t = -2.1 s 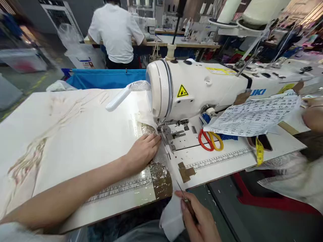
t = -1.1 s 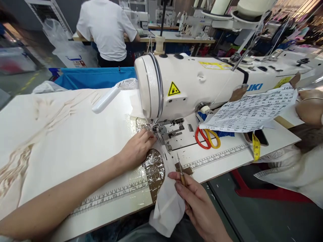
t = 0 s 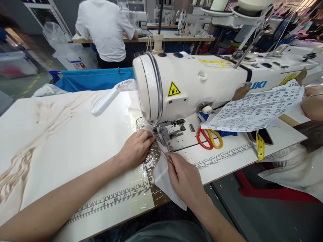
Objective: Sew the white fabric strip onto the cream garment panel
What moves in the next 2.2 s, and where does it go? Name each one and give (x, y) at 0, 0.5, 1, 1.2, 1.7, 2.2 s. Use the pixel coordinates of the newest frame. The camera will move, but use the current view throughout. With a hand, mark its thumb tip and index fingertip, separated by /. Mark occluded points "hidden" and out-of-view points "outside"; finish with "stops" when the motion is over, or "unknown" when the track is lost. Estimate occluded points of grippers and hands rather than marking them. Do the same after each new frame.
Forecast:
wooden-handled awl: (168, 158) (162, 158) (164, 155) (163, 156) (168, 165) hidden
sheer cream fabric panel: (164, 173) (158, 156) (161, 173) (161, 174) (161, 173) (150, 170)
left hand: (150, 141)/(157, 138) (146, 144)/(160, 139) (150, 146)/(169, 140) (150, 145)/(168, 139) (151, 144)/(167, 140) (151, 144)/(156, 139)
right hand: (171, 161)/(164, 155) (163, 164)/(160, 159) (166, 165)/(162, 164) (165, 164)/(160, 161) (170, 174)/(164, 167) outside

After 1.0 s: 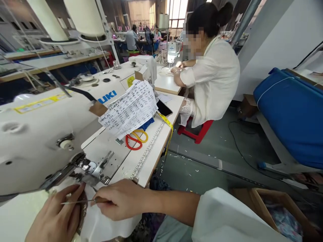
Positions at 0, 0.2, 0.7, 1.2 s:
wooden-handled awl: (93, 200) (94, 201) (104, 204) hidden
sheer cream fabric panel: (101, 220) (102, 221) (101, 220) (95, 226)
right hand: (100, 207)/(97, 210) (100, 206)/(94, 208) (110, 211)/(101, 210) outside

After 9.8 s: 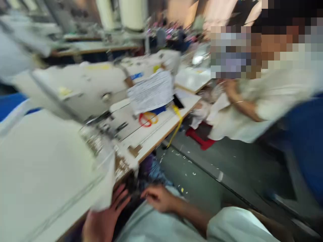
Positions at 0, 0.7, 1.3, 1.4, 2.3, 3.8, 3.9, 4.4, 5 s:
wooden-handled awl: hidden (140, 176) (139, 171) (138, 170) (122, 154) (111, 158) (110, 158) (113, 159) (79, 163)
sheer cream fabric panel: (103, 171) (103, 168) (104, 168) (99, 172) (104, 169) (90, 176) (88, 176) (110, 169) (93, 177)
left hand: (118, 182)/(126, 178) (96, 204)/(98, 194) (98, 204)/(101, 199) (91, 207)/(96, 201) (111, 188)/(107, 182) (83, 213)/(86, 215) (83, 213)/(87, 215) (141, 196)/(141, 195) (100, 144)/(103, 144)
right hand: (140, 204)/(141, 204) (134, 180)/(127, 181) (134, 177)/(129, 179) (133, 176)/(129, 177) (113, 160)/(114, 161) (103, 166)/(99, 164) (102, 166)/(98, 163) (114, 164)/(110, 167) (85, 166)/(68, 167)

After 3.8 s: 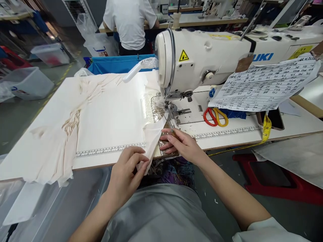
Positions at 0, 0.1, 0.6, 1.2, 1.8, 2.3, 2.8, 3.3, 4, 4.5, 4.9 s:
wooden-handled awl: (173, 133) (173, 133) (174, 134) (160, 124) (172, 131) (175, 120) (174, 120) (173, 119) (174, 119) (173, 119) (179, 144)
sheer cream fabric panel: (153, 136) (153, 136) (166, 141) (153, 138) (163, 125) (162, 125) (163, 125) (162, 125) (162, 126) (163, 128) (168, 139)
left hand: (145, 160)/(146, 163) (147, 161)/(148, 164) (187, 185)/(186, 184) (165, 116)/(166, 117) (166, 110)/(165, 112) (168, 109)/(165, 112) (169, 108)/(164, 112) (168, 109)/(163, 112) (164, 109)/(162, 111) (165, 110)/(167, 112) (164, 115)/(170, 116)
right hand: (166, 136)/(162, 132) (166, 135)/(161, 130) (173, 139)/(167, 139) (163, 129)/(153, 122) (172, 131)/(169, 126) (178, 124)/(174, 119) (178, 124)/(174, 119) (177, 123)/(173, 119) (176, 124)/(173, 120) (175, 124)/(174, 118) (184, 147)/(176, 143)

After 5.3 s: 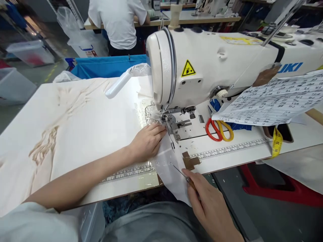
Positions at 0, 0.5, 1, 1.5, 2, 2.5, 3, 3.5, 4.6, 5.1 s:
wooden-handled awl: (188, 179) (181, 177) (180, 170) (179, 166) (178, 159) (174, 154) (171, 146) (176, 152) (194, 156) (190, 151)
sheer cream fabric panel: (170, 168) (168, 166) (169, 162) (169, 158) (170, 155) (168, 147) (162, 142) (163, 140) (153, 118) (151, 111)
left hand: (161, 139)/(168, 131) (159, 141)/(168, 133) (161, 139)/(167, 128) (162, 139)/(166, 128) (163, 141)/(167, 128) (163, 141)/(166, 129) (156, 130)/(162, 123) (165, 141)/(167, 130) (165, 146)/(168, 133) (165, 142)/(167, 128)
right hand: (191, 183)/(181, 170) (187, 182)/(176, 172) (185, 175)/(176, 166) (186, 170)/(176, 162) (184, 163)/(177, 156) (181, 158)/(173, 151) (175, 152)/(168, 146) (178, 157)/(171, 153) (190, 158)/(184, 154) (190, 156)/(186, 147)

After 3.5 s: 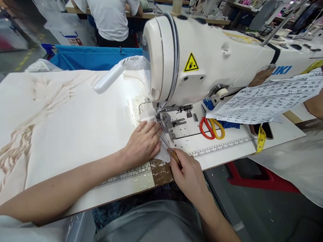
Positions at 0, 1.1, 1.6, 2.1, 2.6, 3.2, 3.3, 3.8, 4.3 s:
wooden-handled awl: (172, 152) (190, 155) (186, 150) (166, 151) (161, 142) (165, 154) (166, 155) (163, 157) hidden
sheer cream fabric panel: (159, 140) (148, 116) (145, 109) (145, 106) stops
sheer cream fabric panel: hidden hidden hidden hidden hidden hidden hidden outside (106, 141)
left hand: (161, 140)/(162, 129) (160, 146)/(163, 132) (160, 141)/(162, 127) (157, 135)/(159, 126) (155, 133)/(158, 124) (136, 151)/(137, 147) (113, 164)/(119, 158) outside (128, 182)/(128, 183)
right hand: (174, 156)/(167, 153) (186, 157)/(180, 153) (186, 156)/(182, 146) (162, 146)/(158, 141) (162, 144)/(160, 136) (167, 161)/(161, 146) (165, 162)/(162, 146) (162, 164)/(161, 152) (123, 155)/(123, 143)

